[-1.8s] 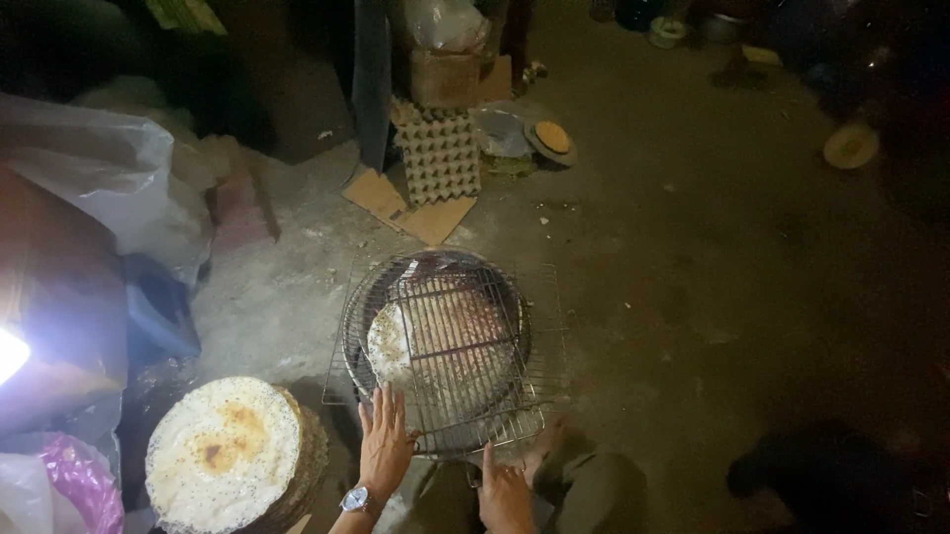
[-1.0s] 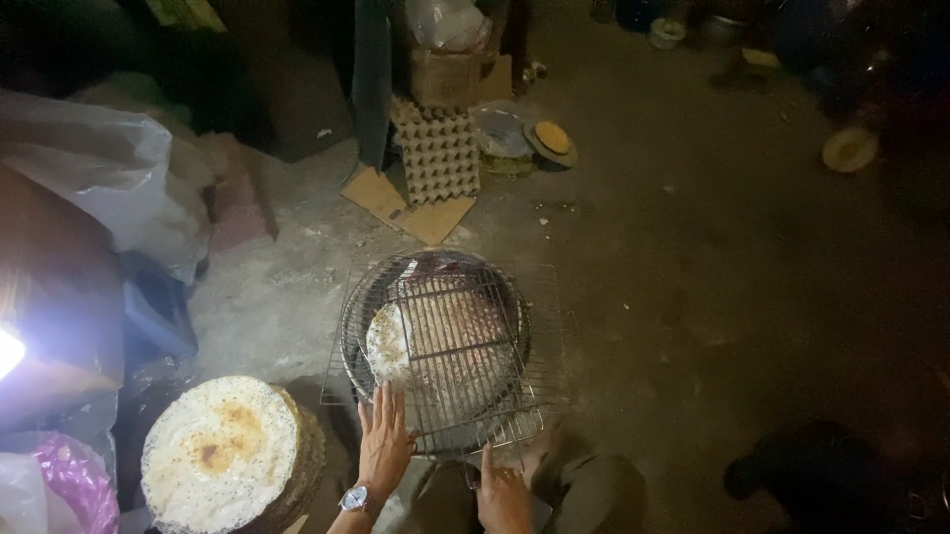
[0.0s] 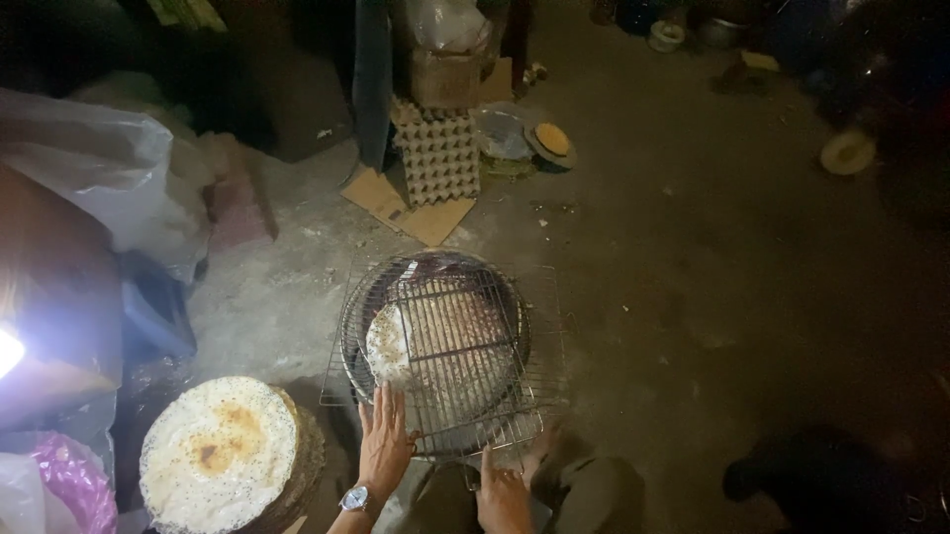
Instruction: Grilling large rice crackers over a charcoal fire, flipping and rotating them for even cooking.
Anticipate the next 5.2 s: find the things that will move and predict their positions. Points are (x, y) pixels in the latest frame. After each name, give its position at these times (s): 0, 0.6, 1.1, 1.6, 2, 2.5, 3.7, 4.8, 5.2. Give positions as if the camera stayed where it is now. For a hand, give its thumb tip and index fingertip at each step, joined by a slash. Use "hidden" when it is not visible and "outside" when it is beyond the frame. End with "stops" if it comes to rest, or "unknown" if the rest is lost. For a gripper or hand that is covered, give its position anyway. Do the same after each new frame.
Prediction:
small wire rack with handle: (459, 356) (462, 352) (489, 281) (469, 275) (456, 347) stops
left hand: (417, 433)/(399, 391) (411, 426)/(414, 384) (440, 352)/(443, 338) (378, 354)/(382, 352) (363, 338)/(363, 343) (352, 349)/(347, 358) (371, 436)/(372, 435) (390, 437)/(380, 413) (394, 439)/(384, 413)
right hand: (484, 487)/(490, 445) (488, 479)/(496, 435) (549, 313)/(569, 263) (531, 306)/(547, 257) (485, 472)/(482, 436) (480, 483)/(481, 443) stops

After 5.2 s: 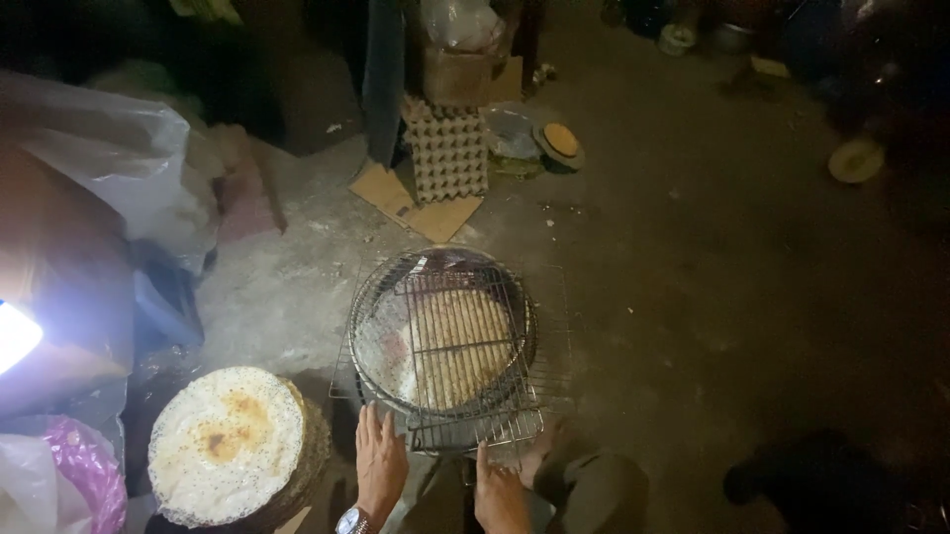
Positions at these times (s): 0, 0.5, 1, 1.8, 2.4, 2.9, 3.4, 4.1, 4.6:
small wire rack with handle: (463, 353) (465, 353) (465, 353) (465, 353) (465, 353) (464, 348) (460, 319) (473, 243) (467, 334)
left hand: (400, 439)/(390, 412) (404, 436)/(394, 401) (403, 436)/(393, 398) (403, 436)/(393, 397) (400, 435)/(394, 395) (414, 432)/(392, 394) (459, 393)/(457, 364) (388, 353)/(375, 340) (399, 400)/(388, 373)
right hand: (483, 480)/(485, 443) (480, 483)/(485, 443) (481, 483)/(486, 441) (480, 482)/(483, 443) (481, 482)/(483, 443) (478, 479)/(486, 435) (502, 412)/(515, 360) (530, 254)/(547, 207) (496, 438)/(505, 390)

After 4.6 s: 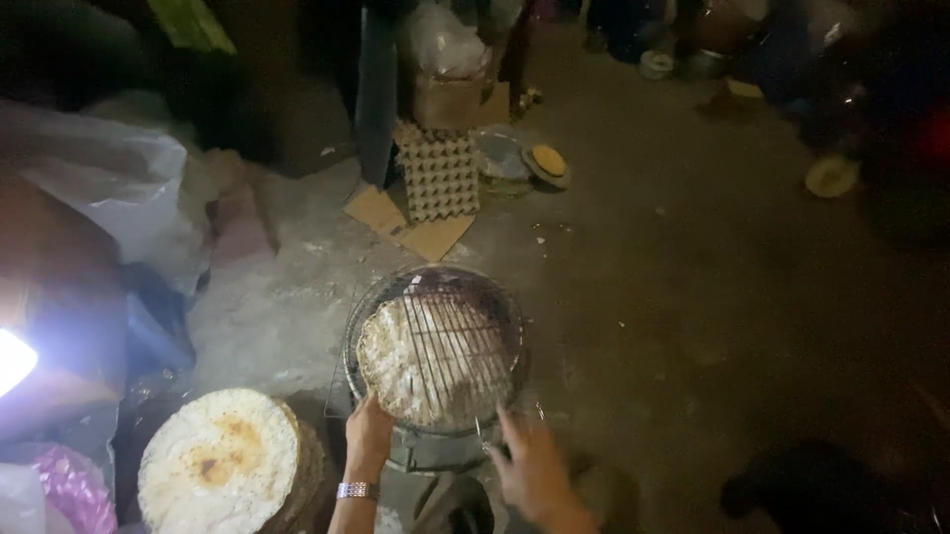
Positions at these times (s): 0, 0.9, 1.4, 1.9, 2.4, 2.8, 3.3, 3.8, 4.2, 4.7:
large round rice cracker: (432, 357) (431, 366) (431, 366) (431, 366) (431, 366) (431, 366) (431, 366) (431, 366) (427, 352) (466, 373)
small wire rack with handle: (457, 350) (462, 369) (463, 370) (462, 370) (460, 370) (459, 373) (461, 375) (461, 375) (457, 348) (473, 275)
left hand: (394, 420)/(382, 394) (370, 444)/(380, 442) (380, 445)/(374, 433) (392, 447)/(381, 405) (395, 437)/(387, 396) (395, 433)/(386, 394) (397, 428)/(388, 388) (386, 425)/(390, 387) (401, 383)/(404, 368) (410, 359)/(409, 354)
right hand: (489, 452)/(497, 404) (496, 496)/(491, 455) (495, 493)/(493, 454) (495, 499)/(493, 454) (494, 498)/(492, 455) (492, 505)/(491, 459) (495, 501)/(492, 462) (494, 500)/(492, 459) (514, 457)/(522, 410) (550, 282)/(567, 239)

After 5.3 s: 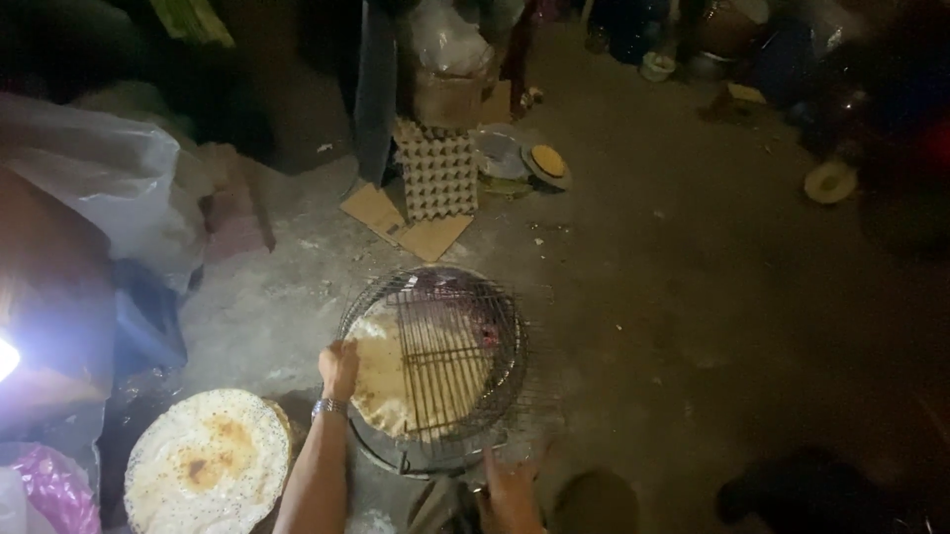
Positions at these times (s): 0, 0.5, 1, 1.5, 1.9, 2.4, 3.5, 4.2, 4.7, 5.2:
large round rice cracker: (422, 368) (415, 372) (417, 370) (417, 370) (417, 370) (417, 370) (436, 350) (421, 366) (424, 375) (424, 375)
small wire rack with handle: (451, 362) (456, 371) (458, 368) (459, 370) (460, 371) (460, 371) (476, 275) (451, 365) (454, 372) (456, 372)
left hand: (351, 345)/(353, 352) (340, 372)/(340, 372) (366, 449)/(361, 438) (392, 472)/(378, 432) (406, 475)/(388, 427) (408, 454)/(395, 403) (388, 356)/(392, 341) (349, 386)/(343, 374) (322, 461)/(339, 457) (334, 463)/(347, 452)
right hand: (477, 487)/(489, 444) (473, 504)/(482, 459) (486, 499)/(482, 456) (484, 503)/(483, 461) (482, 501)/(483, 459) (482, 499)/(483, 457) (552, 297)/(560, 252) (471, 497)/(469, 452) (463, 504)/(474, 459) (463, 505)/(477, 461)

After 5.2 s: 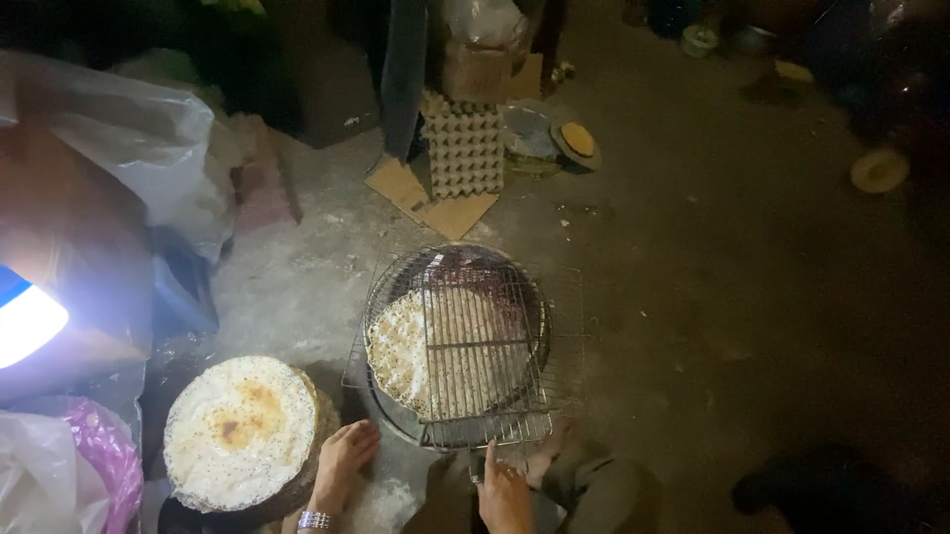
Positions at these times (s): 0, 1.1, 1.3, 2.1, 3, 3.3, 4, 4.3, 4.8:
large round rice cracker: (445, 353) (445, 353) (445, 353) (445, 353) (445, 353) (446, 353) (470, 345) (438, 343) (435, 337)
small wire rack with handle: (478, 352) (478, 353) (479, 353) (477, 351) (476, 352) (478, 352) (512, 249) (487, 318) (484, 349)
left hand: (354, 433)/(367, 422) (362, 425)/(377, 430) (368, 437)/(372, 420) (363, 430)/(362, 413) (390, 397)/(402, 355) (393, 388)/(408, 358) (412, 340)/(412, 341) (369, 336)/(370, 337) (343, 338)/(341, 333)
right hand: (479, 483)/(495, 441) (480, 484)/(497, 439) (481, 482)/(496, 440) (485, 480)/(494, 441) (487, 481)/(491, 443) (500, 483)/(500, 437) (593, 256)/(611, 213) (548, 366)/(561, 314) (510, 475)/(511, 434)

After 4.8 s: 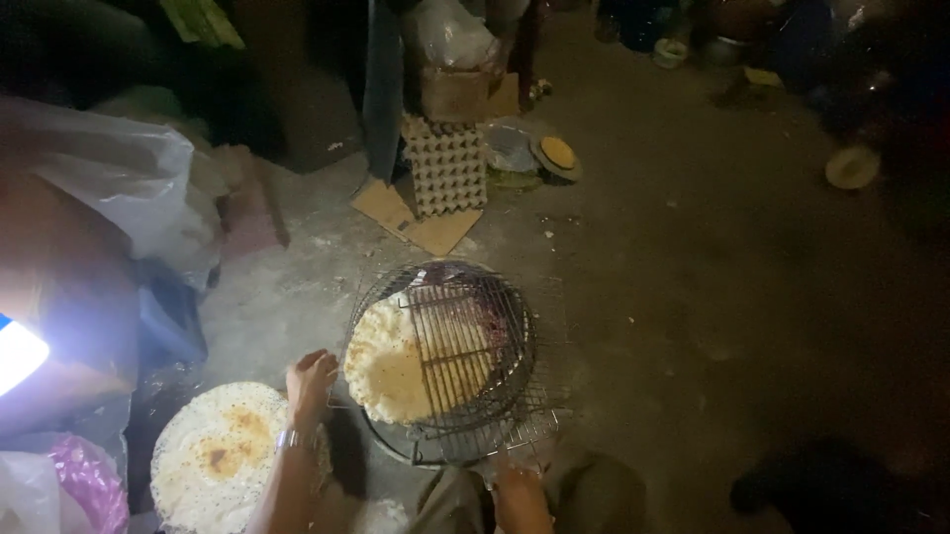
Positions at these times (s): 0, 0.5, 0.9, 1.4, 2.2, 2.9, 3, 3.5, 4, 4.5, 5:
left hand: (328, 359)/(327, 354) (348, 445)/(350, 441) (353, 453)/(359, 450) (353, 452)/(364, 456) (390, 448)/(381, 428) (419, 440)/(399, 402) (420, 441)/(398, 401) (416, 439)/(396, 395) (409, 438)/(393, 389) stops

